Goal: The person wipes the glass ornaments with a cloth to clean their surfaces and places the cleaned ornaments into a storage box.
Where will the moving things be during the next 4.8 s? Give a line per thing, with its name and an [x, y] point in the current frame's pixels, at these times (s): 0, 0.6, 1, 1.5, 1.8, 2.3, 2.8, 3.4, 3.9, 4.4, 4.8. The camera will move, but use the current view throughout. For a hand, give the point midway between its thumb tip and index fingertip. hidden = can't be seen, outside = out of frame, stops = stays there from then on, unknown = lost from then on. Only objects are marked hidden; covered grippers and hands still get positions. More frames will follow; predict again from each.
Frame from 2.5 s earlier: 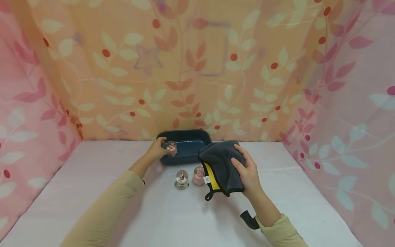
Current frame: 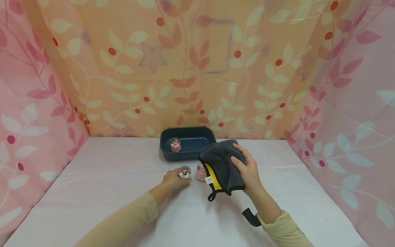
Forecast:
Santa snow globe with white base: [185, 175] [180, 171] [179, 165] [181, 159] [182, 159] [193, 158] [200, 160] [198, 166] stops
gray and yellow cloth: [223, 164] [224, 164] [223, 164] [223, 161] [225, 159] [218, 156] [215, 158] [215, 153] [203, 155] [206, 153] [213, 156]
left hand: [184, 176] [182, 175] [183, 169] [184, 161] [186, 160] [199, 162] [205, 165] [201, 170] [205, 167] [205, 170] [202, 170]
right hand: [232, 151] [233, 151] [232, 150] [233, 148] [235, 146] [229, 143] [222, 147] [219, 145] [200, 157] [205, 153] [218, 146]

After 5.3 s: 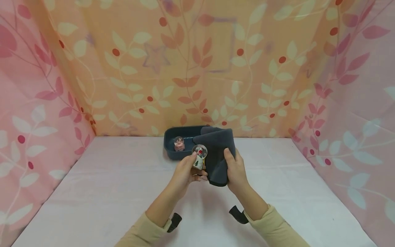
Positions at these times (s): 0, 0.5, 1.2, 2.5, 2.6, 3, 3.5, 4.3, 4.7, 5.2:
Santa snow globe with white base: [199, 156] [202, 165] [206, 167] [202, 167] [202, 167] [202, 163] [204, 166] [199, 164] [202, 163] [201, 160]
gray and yellow cloth: [217, 152] [207, 153] [211, 152] [209, 154] [210, 154] [213, 153] [214, 156] [211, 155] [215, 155] [217, 154]
left hand: [198, 156] [202, 162] [204, 169] [203, 160] [203, 161] [202, 163] [202, 169] [200, 164] [199, 164] [196, 160]
right hand: [222, 147] [204, 153] [216, 146] [206, 154] [206, 154] [210, 153] [215, 151] [206, 155] [214, 151] [219, 147]

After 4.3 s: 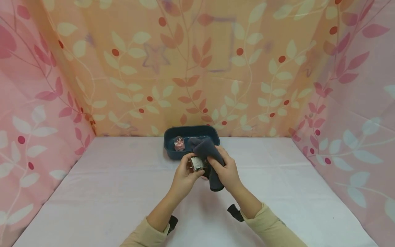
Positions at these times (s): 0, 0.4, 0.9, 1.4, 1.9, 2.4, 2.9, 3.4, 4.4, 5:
Santa snow globe with white base: [199, 164] [202, 162] [201, 160] [199, 159] [191, 163] [191, 168] [190, 163] [192, 165] [194, 169] [195, 166]
left hand: [200, 164] [199, 164] [196, 160] [194, 157] [185, 155] [191, 163] [188, 159] [191, 160] [194, 163] [195, 159]
right hand: [206, 155] [214, 151] [219, 146] [214, 150] [216, 151] [217, 152] [223, 148] [209, 149] [203, 154] [218, 148]

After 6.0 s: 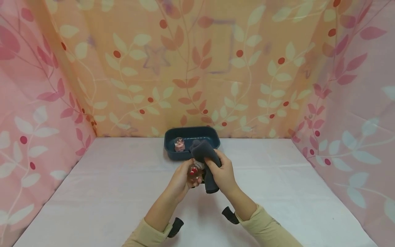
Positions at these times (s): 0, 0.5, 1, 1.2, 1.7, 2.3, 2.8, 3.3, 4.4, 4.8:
gray and yellow cloth: [208, 158] [215, 153] [207, 157] [202, 157] [206, 158] [214, 158] [214, 154] [205, 157] [215, 156] [206, 157]
right hand: [204, 155] [217, 148] [204, 157] [197, 165] [202, 158] [213, 153] [212, 152] [202, 161] [215, 153] [203, 158]

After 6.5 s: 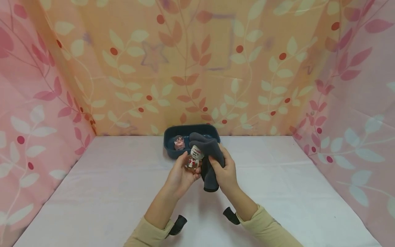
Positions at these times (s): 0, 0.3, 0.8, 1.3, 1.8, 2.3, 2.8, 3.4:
Santa snow globe with white base: [194, 158] [192, 164] [197, 164] [198, 163] [196, 163] [192, 167] [196, 166] [197, 170]
left hand: [190, 155] [192, 156] [198, 159] [197, 161] [194, 157] [192, 157] [194, 163] [193, 164]
right hand: [208, 153] [201, 162] [205, 159] [210, 154] [216, 151] [198, 165] [209, 155] [204, 160]

